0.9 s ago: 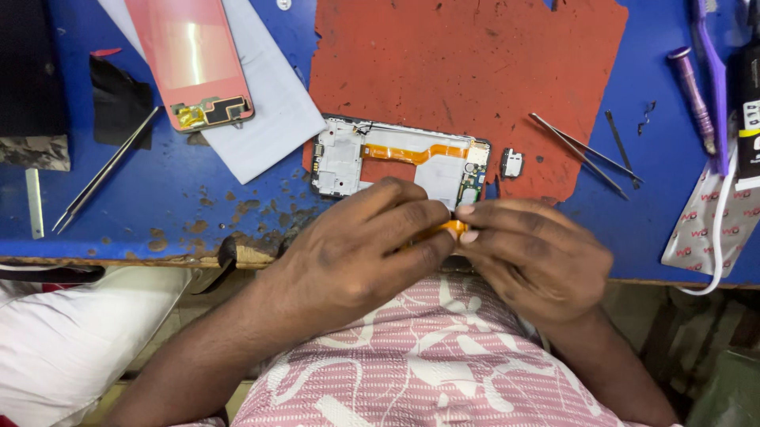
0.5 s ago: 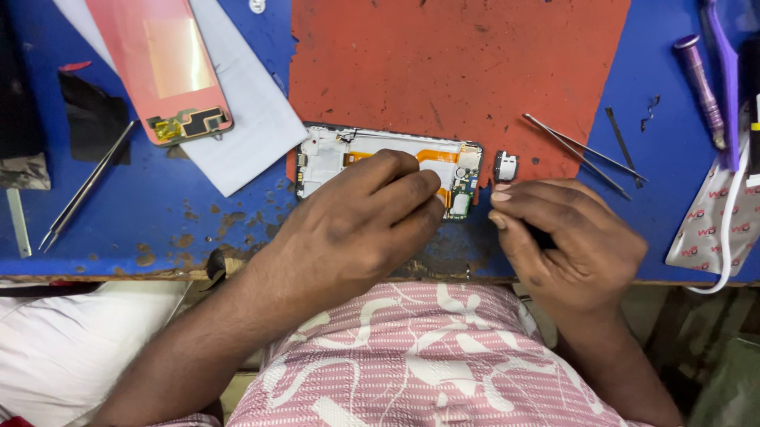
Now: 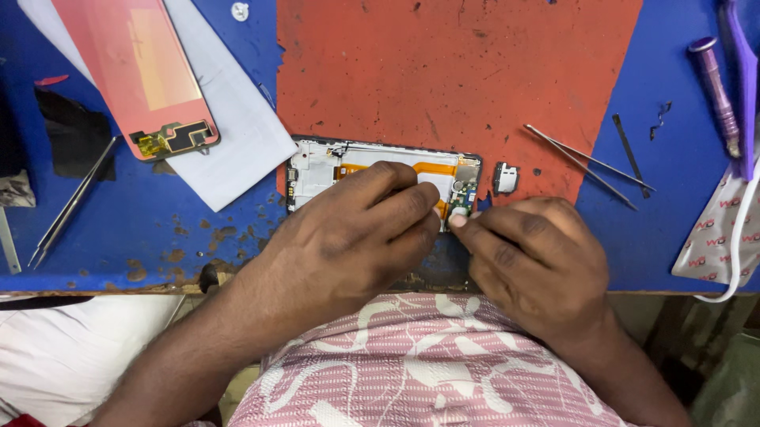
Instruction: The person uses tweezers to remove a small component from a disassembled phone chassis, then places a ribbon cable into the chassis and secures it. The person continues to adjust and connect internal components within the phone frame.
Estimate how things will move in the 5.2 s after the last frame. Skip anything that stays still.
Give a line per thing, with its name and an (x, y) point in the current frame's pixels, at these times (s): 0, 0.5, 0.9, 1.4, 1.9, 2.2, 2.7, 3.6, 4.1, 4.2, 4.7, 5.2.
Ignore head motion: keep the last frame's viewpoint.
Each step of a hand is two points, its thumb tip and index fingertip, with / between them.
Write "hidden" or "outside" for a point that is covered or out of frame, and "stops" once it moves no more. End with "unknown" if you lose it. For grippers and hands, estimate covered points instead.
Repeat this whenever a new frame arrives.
wide orange ribbon cable: (441, 209) (443, 206) (444, 206) (449, 205) (447, 207) (445, 209) (441, 208) (436, 221) (440, 210) (436, 210) (397, 197) (379, 194)
left hand: (406, 251)/(431, 218) (418, 249)/(431, 218) (425, 250)/(436, 218) (420, 255)/(439, 216) (417, 252)/(434, 219) (417, 252)/(430, 220) (413, 255)/(426, 226) (416, 263)/(410, 239) (421, 255)/(420, 231) (418, 250)/(414, 228) (416, 258)/(414, 220) (405, 263)/(413, 215)
right hand: (470, 242)/(462, 219) (467, 248)/(450, 217) (467, 249)/(452, 216) (467, 253)/(457, 216) (471, 251)/(454, 219) (472, 242)/(461, 222) (469, 250)/(451, 216) (475, 251)/(457, 227) (468, 255)/(454, 228) (486, 239)/(467, 220) (472, 241)/(451, 213) (459, 249)/(431, 217)

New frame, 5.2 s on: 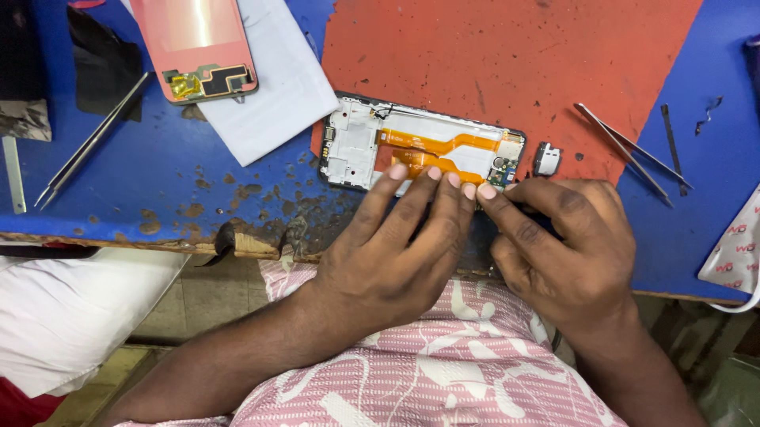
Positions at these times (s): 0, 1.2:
right hand: (501, 227)/(484, 189) (542, 200)/(532, 184)

